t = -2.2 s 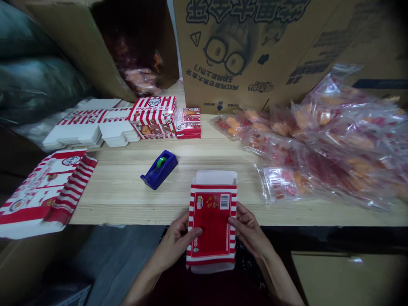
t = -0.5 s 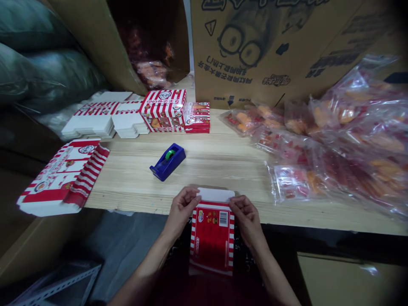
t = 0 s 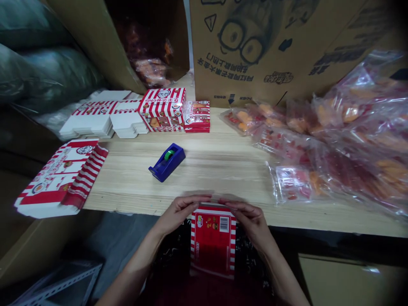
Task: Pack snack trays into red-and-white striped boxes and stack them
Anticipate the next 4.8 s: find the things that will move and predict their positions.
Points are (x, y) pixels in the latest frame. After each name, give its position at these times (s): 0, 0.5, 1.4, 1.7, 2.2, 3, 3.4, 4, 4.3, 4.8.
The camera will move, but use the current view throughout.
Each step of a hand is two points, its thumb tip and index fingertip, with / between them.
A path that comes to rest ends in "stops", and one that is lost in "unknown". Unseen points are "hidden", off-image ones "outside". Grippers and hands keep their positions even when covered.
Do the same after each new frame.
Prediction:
red-and-white striped box: (214, 239) (215, 245) (215, 250) (217, 242) (213, 247) (242, 183) (229, 187) (247, 195) (227, 195) (215, 180)
blue tape dispenser: (168, 162) (168, 162) (168, 162) (168, 162) (168, 162) (168, 162) (168, 162) (172, 160) (158, 158) (143, 156)
left hand: (201, 204)/(209, 199) (209, 215)/(216, 206) (204, 225)/(216, 212) (166, 176)/(167, 167) (155, 164)/(154, 168) (185, 187)/(180, 167) (233, 189)/(206, 157) (181, 169)/(169, 151) (155, 166)/(142, 152) (208, 197)/(212, 178)
right hand: (231, 209)/(227, 205) (226, 215)/(220, 210) (225, 226)/(217, 215) (230, 213)/(226, 207) (232, 219)/(227, 210) (251, 199)/(252, 190) (246, 203)/(245, 190) (286, 185)/(285, 172) (263, 184)/(261, 178) (253, 194)/(260, 179)

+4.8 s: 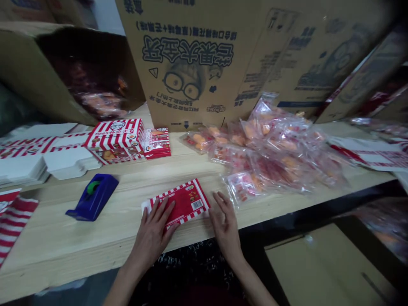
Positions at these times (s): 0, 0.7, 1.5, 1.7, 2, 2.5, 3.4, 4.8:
red-and-white striped box: (178, 204) (178, 204) (176, 206) (180, 210) (181, 215) (183, 220) (188, 220) (182, 270)
plastic-wrapped snack tray: (245, 185) (217, 200) (96, 248) (117, 252) (117, 254) (123, 245) (139, 222) (182, 248)
left hand: (175, 223)/(176, 202) (201, 221)/(194, 193) (88, 257)/(82, 249) (103, 258)/(109, 248) (108, 259)/(112, 254) (115, 247)/(122, 240) (122, 219)/(123, 208) (169, 245)/(174, 237)
right hand: (211, 208)/(215, 193) (224, 224)/(215, 211) (176, 226)/(156, 195) (179, 229)/(158, 200) (180, 234)/(157, 203) (180, 239)/(162, 206) (181, 235)/(168, 203) unknown

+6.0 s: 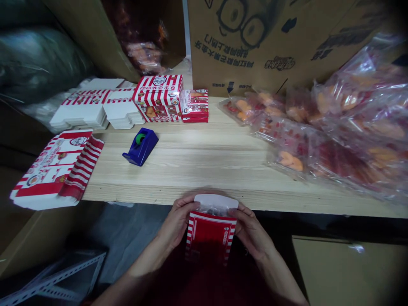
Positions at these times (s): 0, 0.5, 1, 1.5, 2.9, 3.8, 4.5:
red-and-white striped box: (211, 235) (213, 231) (211, 237) (213, 232) (208, 233) (205, 241) hidden
left hand: (202, 203)/(206, 192) (198, 206)/(205, 201) (203, 211)/(208, 208) (209, 202)/(217, 196) (199, 211)/(209, 202) (132, 157)/(129, 162) (127, 167)/(129, 167)
right hand: (230, 210)/(231, 203) (234, 209)/(223, 204) (226, 216)/(221, 211) (220, 205)/(213, 198) (215, 212)/(208, 203) (215, 226)/(209, 217) unknown

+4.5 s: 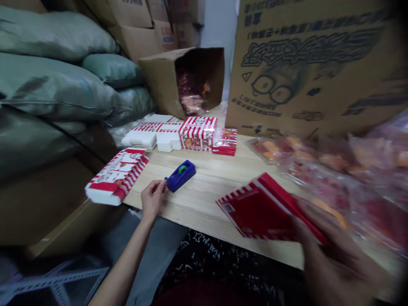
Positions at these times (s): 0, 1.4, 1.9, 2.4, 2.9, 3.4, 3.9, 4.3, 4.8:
red-and-white striped box: hidden (242, 133) (226, 132) stops
red-and-white striped box: (113, 173) (114, 172) (156, 175) (202, 179) (247, 238) (257, 246) (250, 251) (243, 256) (247, 255)
left hand: (170, 182)/(170, 182) (140, 166)/(116, 158) unknown

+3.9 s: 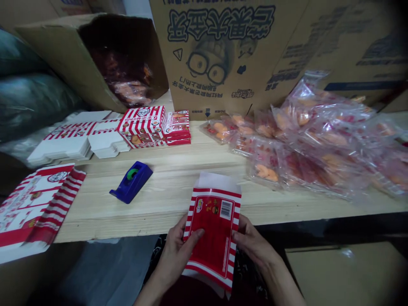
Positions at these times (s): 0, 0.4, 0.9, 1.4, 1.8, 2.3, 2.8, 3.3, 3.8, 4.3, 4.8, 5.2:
red-and-white striped box: (212, 234) (207, 240) (209, 239) (204, 239) (203, 252) (203, 252) (201, 249) (202, 255) (205, 254) (206, 253) (207, 254) (208, 258)
left hand: (202, 228)/(204, 214) (183, 212)/(175, 195) (188, 207)/(184, 193) (187, 210)/(190, 205) (182, 213)/(187, 208) (184, 213)/(190, 216) (187, 208)/(180, 196) (188, 216)/(195, 210) (194, 220)/(202, 212) (196, 215)/(203, 212) (199, 215)/(204, 212) (197, 236)/(207, 217)
right hand: (233, 235)/(220, 216) (214, 230)/(212, 221) (235, 234)/(225, 222) (219, 236)/(212, 221) (220, 218)/(217, 206) (219, 211)/(217, 214) (216, 207)/(217, 198) (217, 215)/(210, 210) (219, 218)/(211, 215) (216, 218)/(207, 212) (216, 216)/(209, 211) (224, 229)/(213, 218)

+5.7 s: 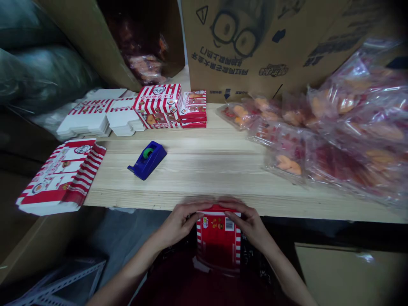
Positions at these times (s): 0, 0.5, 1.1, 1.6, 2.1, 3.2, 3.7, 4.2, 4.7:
red-and-white striped box: (219, 238) (221, 232) (217, 219) (222, 174) (225, 187) (216, 184) (221, 183) (212, 189) (212, 185)
plastic-wrapped snack tray: (289, 156) (289, 156) (289, 156) (289, 156) (289, 156) (289, 156) (311, 142) (178, 169) (159, 200)
left hand: (207, 217)/(218, 208) (137, 162)/(135, 170) (131, 175)/(130, 179) (209, 183)/(191, 147) (208, 167)/(204, 159) (205, 172)/(202, 159) (210, 171)/(208, 155) (159, 181)/(159, 174) (146, 209)/(144, 199)
right hand: (228, 214)/(222, 206) (236, 206)/(230, 197) (242, 191)/(239, 180) (232, 190)/(229, 180) (249, 185)/(247, 160) (266, 174)/(271, 162) (345, 148)/(333, 143) (228, 192)/(231, 150) (208, 202)/(193, 169)

